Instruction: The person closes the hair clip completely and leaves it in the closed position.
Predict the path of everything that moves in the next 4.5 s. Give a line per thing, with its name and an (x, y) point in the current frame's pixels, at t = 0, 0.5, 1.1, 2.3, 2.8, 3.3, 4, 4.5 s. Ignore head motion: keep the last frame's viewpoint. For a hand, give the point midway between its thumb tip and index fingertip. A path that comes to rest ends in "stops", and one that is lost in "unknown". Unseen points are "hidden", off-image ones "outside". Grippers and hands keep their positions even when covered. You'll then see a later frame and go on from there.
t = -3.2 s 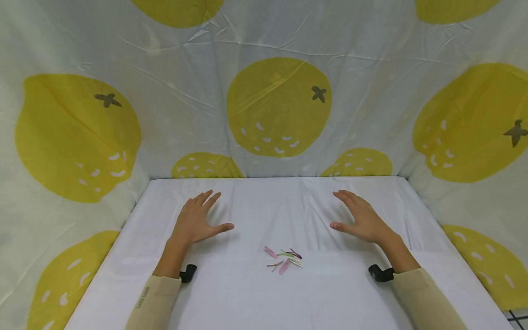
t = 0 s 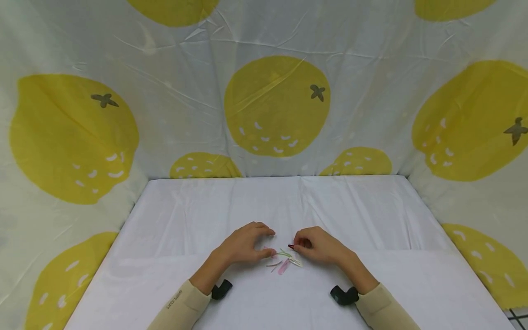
red snap hair clip: (293, 247) (290, 238) (283, 229) (279, 209) stops
left hand: (269, 245) (270, 240) (271, 231) (274, 212) (271, 211) stops
right hand: (290, 250) (288, 241) (281, 229) (278, 210) stops

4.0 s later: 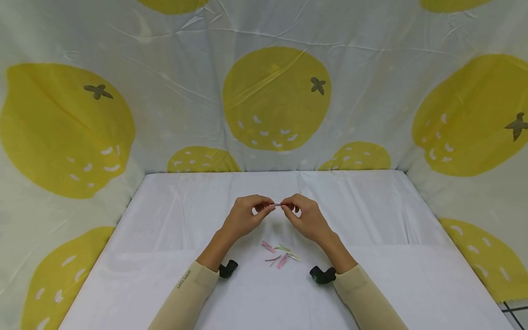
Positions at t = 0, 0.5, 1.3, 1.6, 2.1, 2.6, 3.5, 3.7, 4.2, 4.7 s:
red snap hair clip: (276, 204) (277, 202) (276, 201) (277, 201) (277, 202) (276, 199) stops
left hand: (269, 208) (267, 206) (267, 204) (267, 204) (266, 204) (266, 201) (265, 193) stops
right hand: (276, 208) (277, 205) (277, 204) (277, 204) (277, 204) (276, 202) (275, 193) stops

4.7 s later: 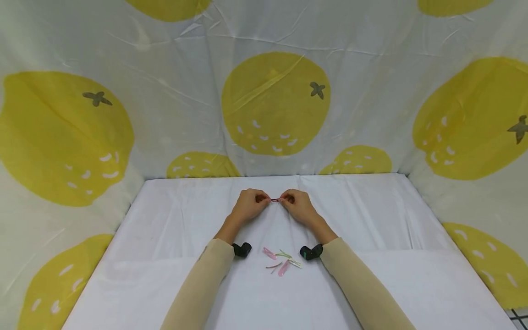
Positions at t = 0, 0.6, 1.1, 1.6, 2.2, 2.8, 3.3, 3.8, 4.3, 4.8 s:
left hand: (264, 200) (265, 200) (264, 199) (264, 198) (263, 198) (255, 204) (255, 211) (257, 226) (261, 241) (262, 252)
right hand: (275, 200) (275, 201) (275, 199) (275, 198) (276, 199) (280, 202) (286, 209) (287, 219) (284, 231) (282, 238)

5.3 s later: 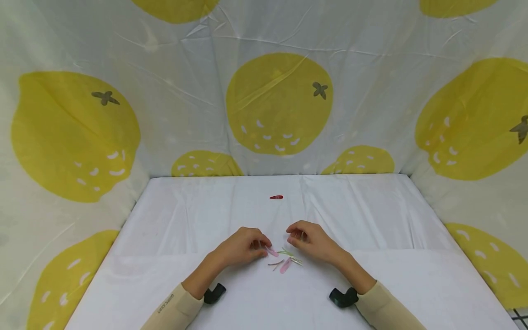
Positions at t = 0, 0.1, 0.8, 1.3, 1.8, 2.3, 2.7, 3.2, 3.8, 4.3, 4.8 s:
light pink snap hair clip: (271, 251) (272, 250) (275, 244) (276, 238) (279, 235) (280, 228) (281, 220) (281, 213) (282, 203) stops
left hand: (264, 252) (264, 251) (265, 245) (270, 240) (273, 237) (274, 230) (274, 222) (273, 216) (275, 205) stops
right hand: (283, 238) (281, 240) (277, 247) (276, 244) (276, 240) (277, 235) (278, 224) (279, 217) (280, 205) stops

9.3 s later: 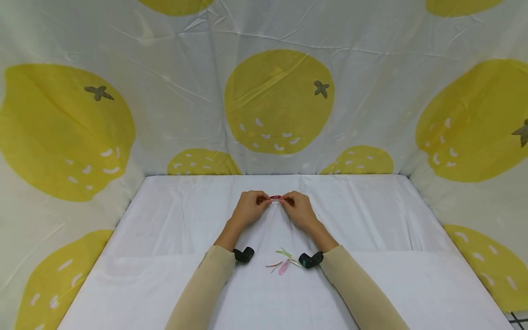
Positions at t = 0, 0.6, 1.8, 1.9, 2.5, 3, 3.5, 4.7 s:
left hand: (265, 202) (266, 201) (265, 201) (265, 201) (264, 202) (262, 205) (261, 212) (259, 230)
right hand: (275, 201) (275, 201) (276, 201) (276, 201) (277, 202) (279, 204) (280, 209) (290, 227)

